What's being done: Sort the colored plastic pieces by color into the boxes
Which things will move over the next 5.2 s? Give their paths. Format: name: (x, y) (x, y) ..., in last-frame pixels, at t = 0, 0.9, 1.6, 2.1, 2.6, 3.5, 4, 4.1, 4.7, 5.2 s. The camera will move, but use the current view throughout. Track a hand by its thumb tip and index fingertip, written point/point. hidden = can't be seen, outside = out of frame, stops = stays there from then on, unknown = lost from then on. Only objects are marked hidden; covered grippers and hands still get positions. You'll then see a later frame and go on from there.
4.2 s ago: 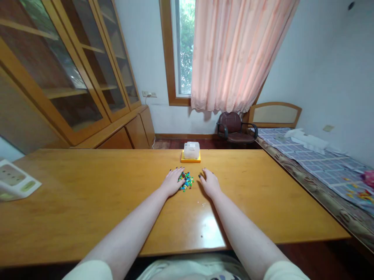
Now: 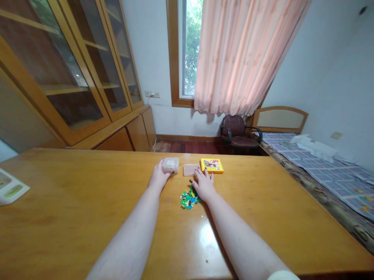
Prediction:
clear plastic box: (191, 170) (198, 166) stops
clear plastic box: hidden hidden (177, 169) (177, 169) (177, 169) (181, 165) stops
clear plastic box: hidden hidden (164, 165) (162, 165) (164, 162) (156, 165) (160, 163) (164, 163) (167, 164) (167, 164)
clear plastic box with white label: (171, 163) (180, 165) (157, 165) (145, 168) (140, 169) stops
left hand: (170, 172)/(165, 159) (177, 172)/(179, 161) (155, 171)/(157, 160) (141, 172)/(142, 164) (170, 172)/(174, 166) (180, 176)/(180, 167) (170, 170)/(164, 162) (172, 171)/(168, 163) (175, 174)/(173, 165) (180, 178)/(180, 166)

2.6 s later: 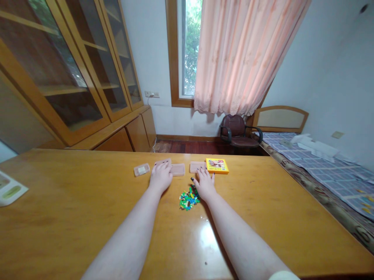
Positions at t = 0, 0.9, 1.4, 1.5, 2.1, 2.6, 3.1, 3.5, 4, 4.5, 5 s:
clear plastic box: (163, 163) (154, 166) (159, 164) (162, 164) (166, 164) stops
clear plastic box with white label: (141, 170) (141, 170) (141, 170) (141, 170) (141, 170) (141, 170) (136, 170) (151, 164) stops
left hand: (169, 172)/(172, 166) (179, 177)/(179, 167) (169, 170)/(163, 163) (171, 171)/(167, 163) (174, 174)/(172, 165) (179, 179)/(179, 166) (157, 168)/(146, 164) (162, 169)/(155, 162) (164, 169)/(160, 161) (173, 181)/(168, 168) (161, 172)/(158, 163)

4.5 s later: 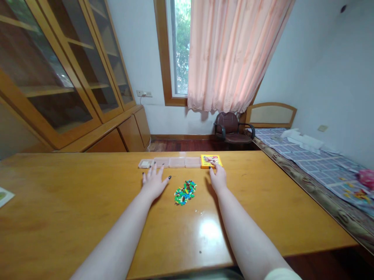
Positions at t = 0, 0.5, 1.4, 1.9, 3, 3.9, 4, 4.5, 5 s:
left hand: (168, 178)/(163, 166) (156, 170)/(152, 162) (163, 173)/(154, 163) (179, 175)/(181, 172) (179, 181)/(185, 180) (178, 181)/(184, 176) (180, 181)/(185, 176) (178, 180)/(184, 180) (180, 181)/(186, 181)
right hand: (210, 168)/(210, 164) (207, 170)/(212, 163) (205, 170)/(210, 162) (193, 174)/(194, 178) (194, 173)/(191, 180) (193, 174)/(191, 180) (193, 175)/(190, 180) (192, 175)/(189, 181) (196, 171)/(193, 177)

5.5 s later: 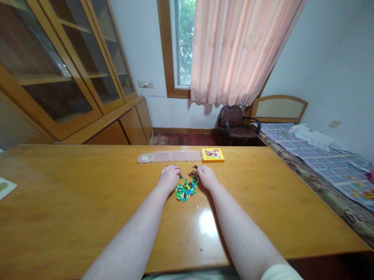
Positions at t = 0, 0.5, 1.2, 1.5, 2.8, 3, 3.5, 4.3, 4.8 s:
left hand: (178, 175)/(182, 177) (182, 178)/(189, 172) (181, 175)/(186, 174) (183, 177)/(188, 179) (180, 177)/(188, 178) (181, 178)/(189, 176) (180, 176)/(185, 177) (181, 179)/(189, 180) (180, 179)/(185, 179)
right hand: (197, 168)/(194, 174) (197, 168)/(194, 175) (196, 168)/(195, 175) (195, 168)/(196, 178) (194, 170)/(193, 178) (194, 170)/(194, 178) (190, 173)/(191, 179) (198, 167)/(195, 173) (192, 172)/(192, 182)

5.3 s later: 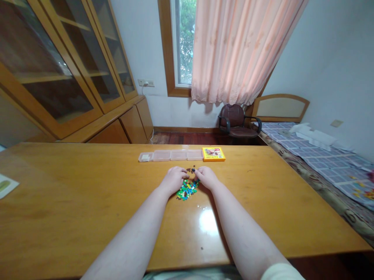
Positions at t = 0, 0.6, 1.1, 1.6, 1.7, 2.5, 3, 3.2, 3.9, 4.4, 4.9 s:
left hand: (183, 178)/(191, 178) (183, 177)/(190, 177) (184, 177)/(190, 176) (184, 179)/(191, 182) (183, 177)/(190, 178) (182, 175)/(186, 177) (181, 176)/(185, 178) (180, 176)/(185, 177) (182, 176)/(188, 175) (180, 175)/(184, 172) (186, 180)/(191, 178)

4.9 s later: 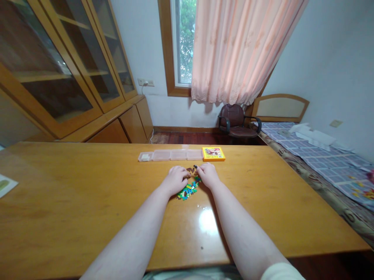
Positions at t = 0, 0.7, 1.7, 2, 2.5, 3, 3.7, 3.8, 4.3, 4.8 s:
left hand: (186, 179)/(191, 178) (184, 176)/(189, 171) (184, 177)/(189, 178) (183, 178)/(187, 180) (183, 177)/(187, 179) (178, 179)/(180, 183) (180, 179)/(184, 181) (179, 178)/(182, 182) (180, 177)/(185, 177) (178, 177)/(181, 179)
right hand: (196, 167)/(197, 175) (193, 169)/(194, 175) (193, 175)/(194, 182) (195, 170)/(197, 176) (189, 176)/(191, 183) (193, 171)/(193, 177) (188, 176)/(190, 180) (188, 176)/(190, 181) (191, 172)/(192, 179) (191, 173)/(190, 178)

